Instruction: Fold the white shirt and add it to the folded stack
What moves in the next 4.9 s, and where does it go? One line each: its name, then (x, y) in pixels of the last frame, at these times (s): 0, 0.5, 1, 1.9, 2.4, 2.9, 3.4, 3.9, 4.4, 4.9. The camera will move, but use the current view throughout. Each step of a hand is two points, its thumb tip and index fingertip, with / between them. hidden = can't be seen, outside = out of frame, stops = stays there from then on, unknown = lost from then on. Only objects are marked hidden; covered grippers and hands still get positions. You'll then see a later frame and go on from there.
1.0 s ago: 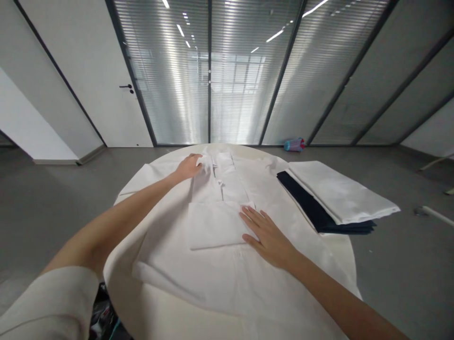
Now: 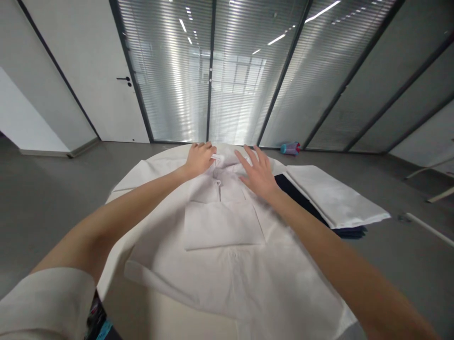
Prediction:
white shirt, folded small: (223, 201) (222, 213) (223, 213) (223, 203) (224, 234) (230, 227) (233, 225) (280, 178) (335, 182) (331, 183)
left hand: (213, 158)/(214, 156) (208, 188)/(209, 184) (214, 200)/(212, 194) (203, 177)/(208, 169) (195, 250)/(209, 239) (220, 249)/(222, 218) (215, 241)/(222, 219) (209, 237)/(219, 222) (212, 238)/(219, 226) (215, 242)/(221, 231)
right hand: (240, 176)/(234, 156) (228, 188)/(228, 186) (222, 198)/(223, 192) (235, 173)/(231, 168) (244, 257)/(238, 248) (239, 219)/(241, 209) (245, 207)/(253, 196) (315, 176)/(316, 163) (355, 197)/(356, 192) (352, 196)/(358, 195)

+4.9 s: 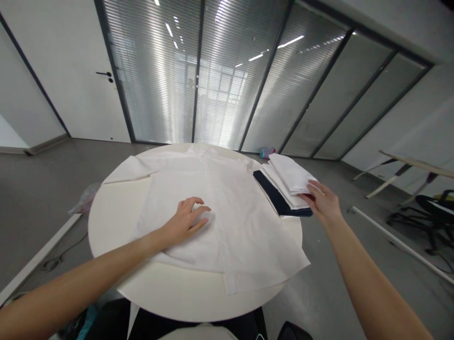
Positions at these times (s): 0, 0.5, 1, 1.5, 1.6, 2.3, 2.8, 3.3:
white long-sleeved button shirt: (216, 208) (216, 208) (216, 208) (216, 208) (216, 208) (216, 208) (206, 190) (201, 210)
left hand: (206, 219)/(211, 211) (206, 226)/(208, 209) (180, 231)/(189, 211) (182, 173)/(180, 166) (181, 173)/(179, 167) unknown
right hand: (305, 182)/(309, 182) (281, 192)/(277, 189) (230, 214)/(225, 201) (231, 210)/(226, 200) (232, 210)/(226, 199) (232, 209)/(227, 201) (232, 209)/(227, 201) (235, 202)/(231, 195)

